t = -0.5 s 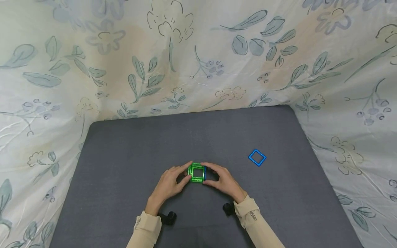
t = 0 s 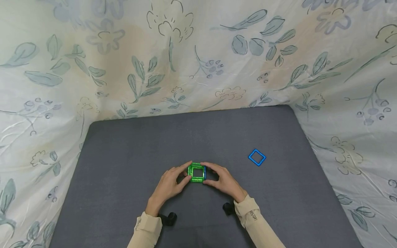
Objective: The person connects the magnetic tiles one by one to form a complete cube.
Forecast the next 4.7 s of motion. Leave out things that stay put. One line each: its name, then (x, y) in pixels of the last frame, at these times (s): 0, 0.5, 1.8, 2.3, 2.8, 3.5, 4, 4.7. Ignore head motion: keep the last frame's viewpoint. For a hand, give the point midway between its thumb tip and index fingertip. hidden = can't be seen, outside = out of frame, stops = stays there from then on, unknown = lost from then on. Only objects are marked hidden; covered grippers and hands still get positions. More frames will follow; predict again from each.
blue square magnetic tile: (257, 157) (257, 157) (257, 158) (257, 161) (255, 161) (219, 161) (197, 171) (195, 170)
right hand: (203, 174) (204, 174) (256, 157) (255, 162) (253, 161) (218, 161) (194, 170) (192, 171)

